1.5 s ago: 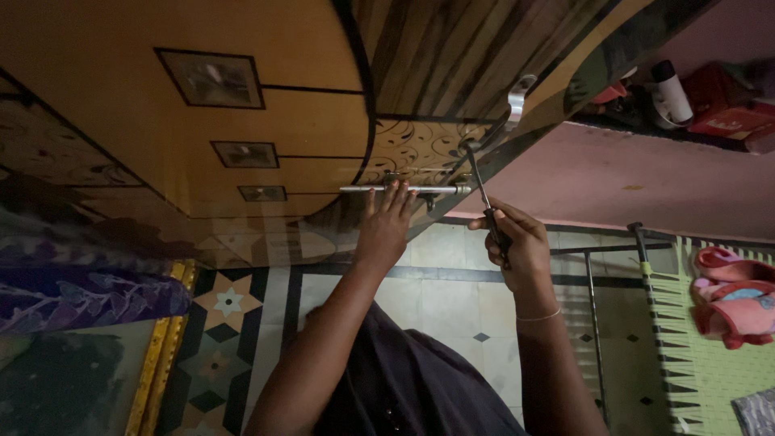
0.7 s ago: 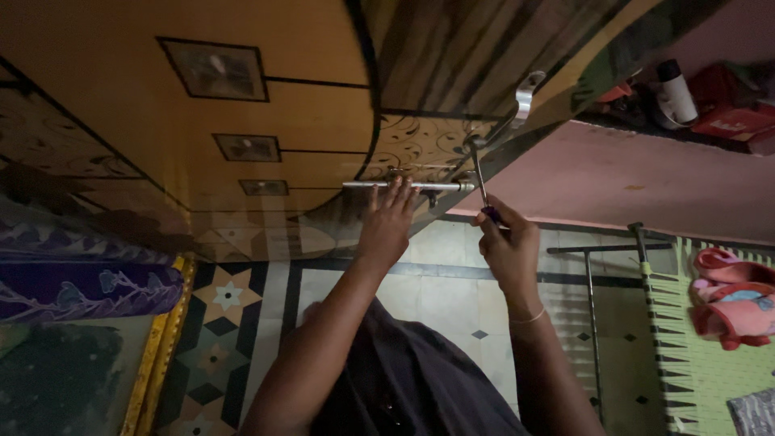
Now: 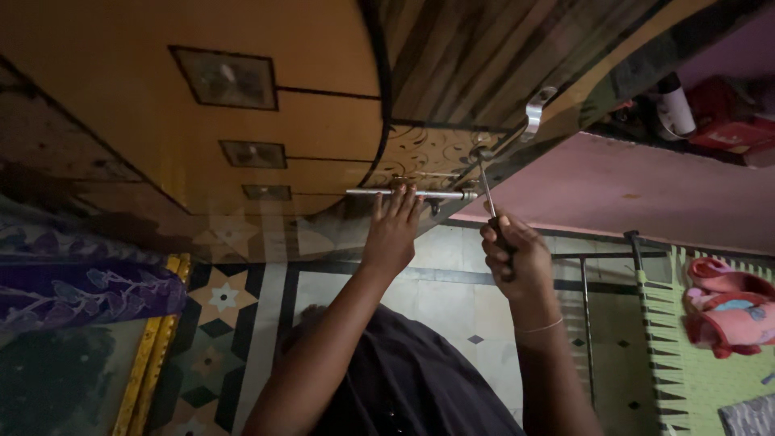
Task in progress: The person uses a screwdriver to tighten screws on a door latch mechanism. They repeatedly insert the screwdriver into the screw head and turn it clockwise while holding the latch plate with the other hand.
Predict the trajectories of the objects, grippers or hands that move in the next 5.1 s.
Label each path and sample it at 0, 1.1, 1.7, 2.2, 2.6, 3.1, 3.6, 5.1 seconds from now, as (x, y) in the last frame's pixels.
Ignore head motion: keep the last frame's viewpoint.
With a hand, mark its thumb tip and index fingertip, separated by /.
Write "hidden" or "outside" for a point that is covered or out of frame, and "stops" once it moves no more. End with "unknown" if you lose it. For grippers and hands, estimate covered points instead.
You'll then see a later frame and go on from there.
left hand: (404, 227)/(418, 195) (406, 229)/(421, 197) (406, 229)/(421, 196) (407, 230)/(422, 197) (406, 229)/(417, 202) (406, 231)/(414, 208) (409, 230)/(412, 217) (406, 232)/(408, 232)
right hand: (504, 220)/(488, 207) (502, 228)/(499, 219) (511, 223)/(506, 219) (505, 217)/(516, 208) (513, 217)/(500, 221) (504, 222)/(510, 218) (500, 225)/(493, 223) (507, 219)/(514, 206)

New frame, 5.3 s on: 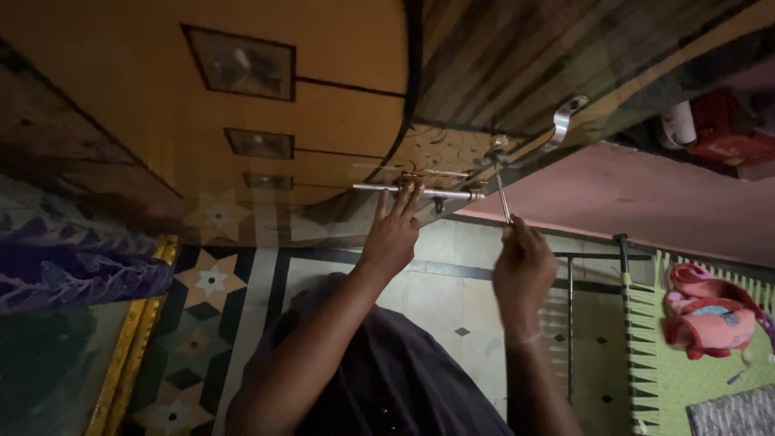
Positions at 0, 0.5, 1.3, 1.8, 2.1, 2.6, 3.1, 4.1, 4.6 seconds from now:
black-handled screwdriver: (507, 216) (490, 225) (502, 224) (492, 232) (513, 266) (517, 287) (522, 310) (466, 333) (499, 285)
decorated wooden door: (375, 121) (380, 119) (378, 122) (374, 123) (361, 119) (407, 163) (407, 163) (407, 163) (426, 176)
metal sliding latch bolt with hasp: (419, 191) (418, 193) (417, 194) (416, 193) (412, 194) (434, 205) stops
left hand: (406, 231)/(406, 229) (405, 236)/(403, 236) (407, 234)/(406, 234) (406, 229)/(403, 228) (399, 239)/(406, 217) (389, 332)/(389, 314) (375, 365)/(380, 346) (399, 341)/(400, 312) (404, 255)/(409, 221)
right hand: (511, 226)/(515, 214) (500, 236)/(492, 239) (516, 231)/(506, 236) (507, 241)/(493, 235) (520, 275)/(509, 266) (517, 305)/(512, 292) (525, 326)/(530, 293) (463, 347)/(460, 326) (501, 302)/(499, 284)

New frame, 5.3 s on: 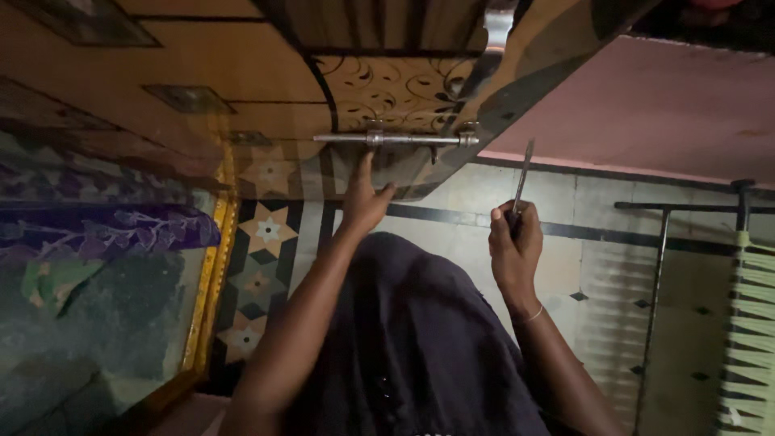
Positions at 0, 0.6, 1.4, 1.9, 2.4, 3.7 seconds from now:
black-handled screwdriver: (518, 197) (482, 216) (437, 206) (467, 205) (455, 200) (455, 188)
decorated wooden door: (312, 75) (312, 75) (312, 75) (295, 66) stops
metal sliding latch bolt with hasp: (397, 139) (394, 146) (406, 150) (436, 149) stops
left hand: (395, 185)/(371, 152) (395, 203)/(383, 178) (393, 134)/(392, 98) (471, 83)/(469, 96) (471, 90)/(478, 91) (468, 92)/(478, 89)
right hand: (495, 212)/(501, 217) (446, 215)/(466, 227) (402, 212)/(408, 201) (433, 208)/(442, 201) (421, 202)/(431, 199) (422, 187)/(433, 187)

